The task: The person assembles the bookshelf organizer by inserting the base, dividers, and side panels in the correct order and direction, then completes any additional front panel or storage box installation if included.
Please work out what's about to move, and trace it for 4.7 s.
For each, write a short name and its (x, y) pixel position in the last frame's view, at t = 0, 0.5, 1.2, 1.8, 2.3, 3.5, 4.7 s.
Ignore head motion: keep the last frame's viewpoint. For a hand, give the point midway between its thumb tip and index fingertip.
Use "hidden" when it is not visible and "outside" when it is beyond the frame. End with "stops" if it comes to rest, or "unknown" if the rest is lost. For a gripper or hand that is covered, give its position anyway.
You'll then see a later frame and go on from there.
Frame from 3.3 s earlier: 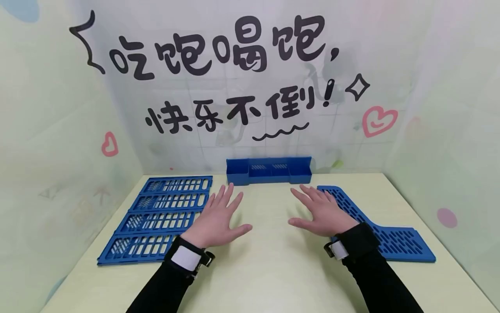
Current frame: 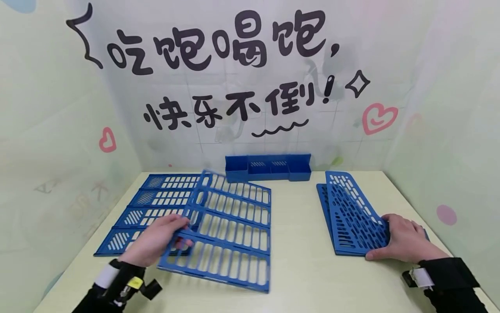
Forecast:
blue slotted base panel: (224, 226) (256, 236) (254, 238) (266, 241) stops
blue L-shaped perforated divider: (358, 219) (358, 214) (350, 211) (336, 185) (321, 167) (312, 167) (314, 167)
left hand: (182, 223) (206, 256) (248, 246) (253, 253) (251, 251) (252, 255) unknown
right hand: (369, 233) (370, 232) (369, 231) (355, 206) (333, 188) (324, 184) (322, 182)

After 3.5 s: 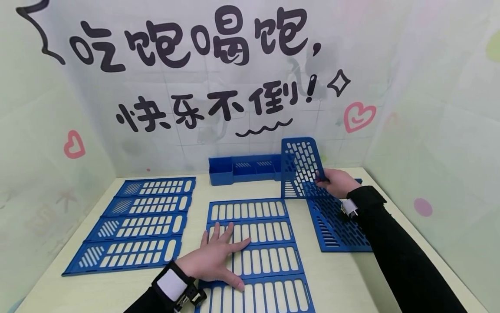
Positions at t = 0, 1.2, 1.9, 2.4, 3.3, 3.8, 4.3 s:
blue L-shaped perforated divider: (302, 172) (299, 171) (272, 175) (262, 175) (253, 176) (248, 177) (234, 176)
right hand: (310, 182) (307, 181) (280, 185) (270, 185) unknown

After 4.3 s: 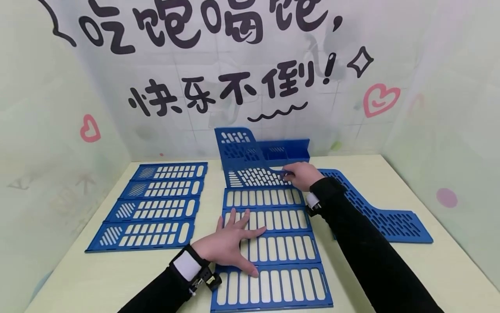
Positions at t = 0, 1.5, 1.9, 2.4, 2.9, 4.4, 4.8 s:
blue L-shaped perforated divider: (366, 215) (358, 212) (357, 212) (356, 209) (356, 209) (351, 177) (340, 175)
right hand: (275, 177) (363, 220) (364, 222) (361, 218) (361, 221) (356, 192) (346, 191)

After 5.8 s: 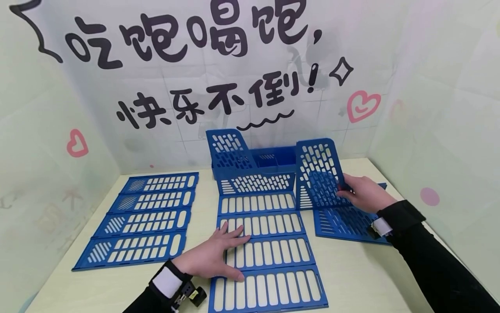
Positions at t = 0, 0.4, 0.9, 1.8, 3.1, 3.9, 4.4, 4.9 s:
blue L-shaped perforated divider: (320, 180) (305, 181) (283, 182) (267, 186) (256, 187) (232, 191) (233, 187) (239, 180)
blue L-shaped perforated divider: (344, 222) (344, 222) (344, 222) (344, 222) (344, 222) (344, 222) (344, 222) (337, 211)
right hand: (328, 190) (313, 192) (296, 196) (280, 196) (280, 200) (253, 202) (258, 190) (340, 216)

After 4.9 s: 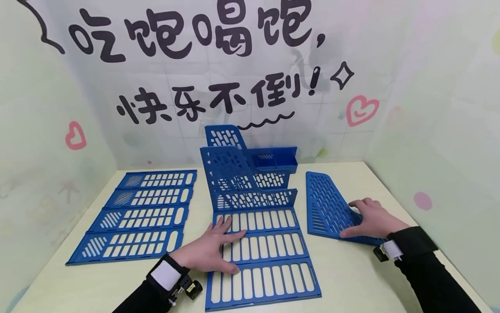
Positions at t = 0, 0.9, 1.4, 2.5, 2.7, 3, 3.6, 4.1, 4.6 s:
blue L-shaped perforated divider: (336, 211) (340, 188) (334, 194) (329, 194) (327, 191) (314, 194) (317, 197) (279, 199) (279, 206)
left hand: (235, 249) (236, 251) (236, 259) (237, 261) (236, 262) (238, 261) (237, 266) stops
right hand: (337, 218) (345, 205) (341, 210) (334, 206) (331, 204) (323, 209) (322, 213) (289, 212) (288, 212)

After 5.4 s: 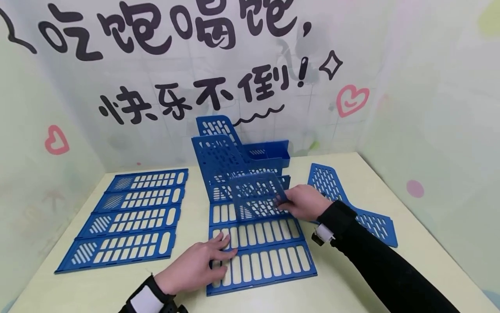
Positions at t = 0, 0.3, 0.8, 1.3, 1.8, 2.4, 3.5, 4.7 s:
blue L-shaped perforated divider: (259, 198) (227, 206) (226, 197) (231, 195) stops
blue L-shaped perforated divider: (337, 195) (337, 195) (337, 195) (328, 205) (339, 205) (336, 201) (329, 206) (340, 206)
right hand: (269, 209) (246, 212) (242, 206) (336, 212) (349, 215) (345, 212) (342, 218) (349, 223)

